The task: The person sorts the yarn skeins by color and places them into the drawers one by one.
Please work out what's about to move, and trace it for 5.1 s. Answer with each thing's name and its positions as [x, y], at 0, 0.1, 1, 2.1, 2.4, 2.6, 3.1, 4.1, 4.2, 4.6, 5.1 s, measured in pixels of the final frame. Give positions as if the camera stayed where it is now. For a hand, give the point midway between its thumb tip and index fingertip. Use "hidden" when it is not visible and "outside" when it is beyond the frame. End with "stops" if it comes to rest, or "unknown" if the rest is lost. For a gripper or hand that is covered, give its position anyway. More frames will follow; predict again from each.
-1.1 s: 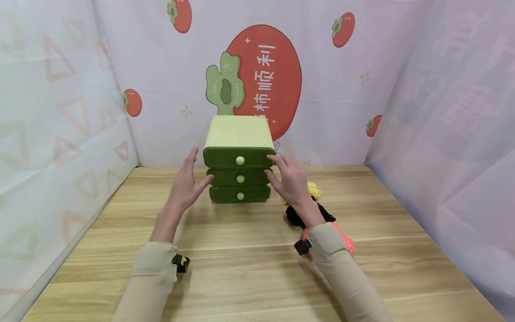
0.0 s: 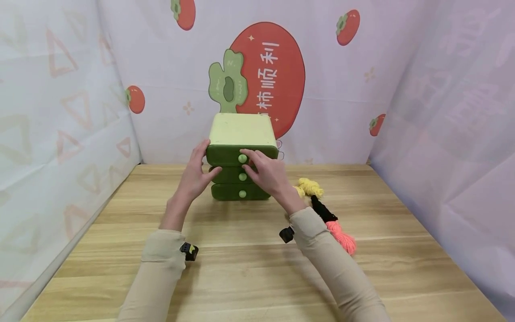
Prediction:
green top drawer with round knob: [242, 157] [242, 157] [242, 158] [243, 165] [242, 168] stops
right hand: [241, 159] [240, 160] [240, 162] [241, 168] [242, 172] [243, 174] [244, 176] [287, 161] [289, 163] [287, 173] [288, 180]

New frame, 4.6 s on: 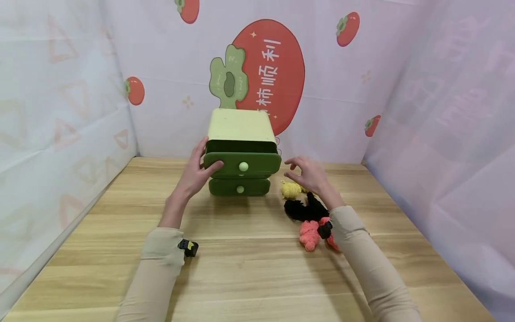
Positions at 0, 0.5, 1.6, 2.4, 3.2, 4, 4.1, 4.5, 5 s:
yellow yarn skein: [291, 191] [291, 191] [290, 190] [291, 182] [281, 138] [251, 136] [246, 139] [238, 143] [234, 146]
right hand: [286, 169] [286, 176] [292, 191] [296, 181] [290, 140] [260, 137] [255, 139] [246, 143] [243, 146]

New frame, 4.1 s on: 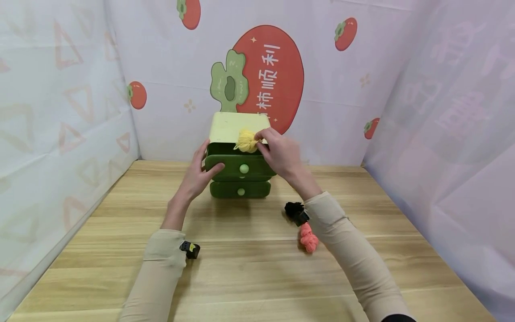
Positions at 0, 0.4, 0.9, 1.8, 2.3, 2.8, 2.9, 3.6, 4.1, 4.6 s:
yellow yarn skein: [247, 141] [239, 145] [235, 149] [236, 154] stops
right hand: [256, 141] [246, 145] [244, 149] [275, 138] [293, 164] [300, 176] [301, 178] [304, 185] [310, 186] [307, 181]

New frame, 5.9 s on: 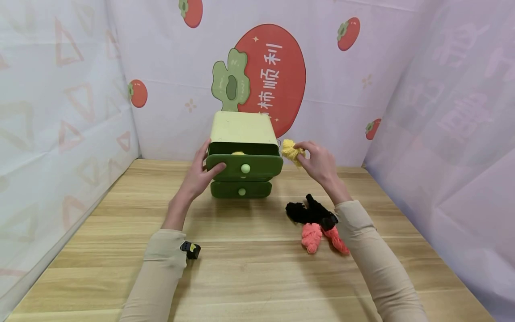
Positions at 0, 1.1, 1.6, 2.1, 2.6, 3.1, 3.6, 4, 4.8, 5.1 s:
green top drawer with round knob: [245, 165] [245, 165] [245, 165] [245, 165] [245, 165] [245, 165] [245, 166] [244, 165] [244, 157] [244, 153]
yellow yarn skein: [293, 151] [261, 142] [256, 147] [255, 150] [255, 150] [255, 150] [255, 150] [255, 150] [255, 150] hidden
right hand: [297, 151] [267, 142] [263, 146] [263, 145] [260, 150] [246, 164] [243, 169] [242, 169] [242, 161] [241, 156]

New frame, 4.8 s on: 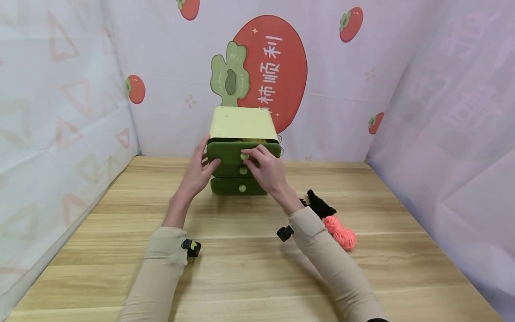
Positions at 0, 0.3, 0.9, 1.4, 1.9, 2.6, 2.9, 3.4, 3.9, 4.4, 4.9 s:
right hand: [242, 157] [241, 152] [241, 151] [241, 153] [244, 163] [242, 171] [241, 171] [242, 171] [242, 174] [242, 176] [242, 182]

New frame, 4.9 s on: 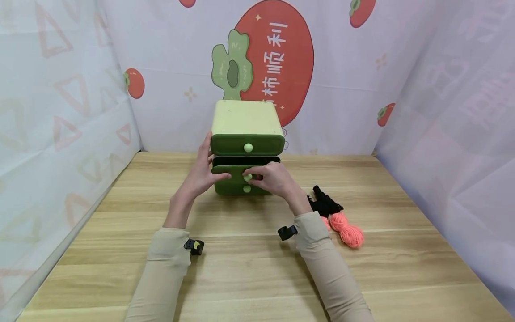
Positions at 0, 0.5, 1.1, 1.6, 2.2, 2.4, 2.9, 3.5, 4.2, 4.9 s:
black yarn skein: [313, 205] [313, 205] [313, 205] [313, 205] [313, 205] [313, 205] [313, 205] [308, 206] [304, 196] [297, 171]
right hand: [246, 181] [247, 183] [266, 176] [283, 173] [292, 182] [297, 185] [303, 198] [306, 203] [302, 195] [296, 167]

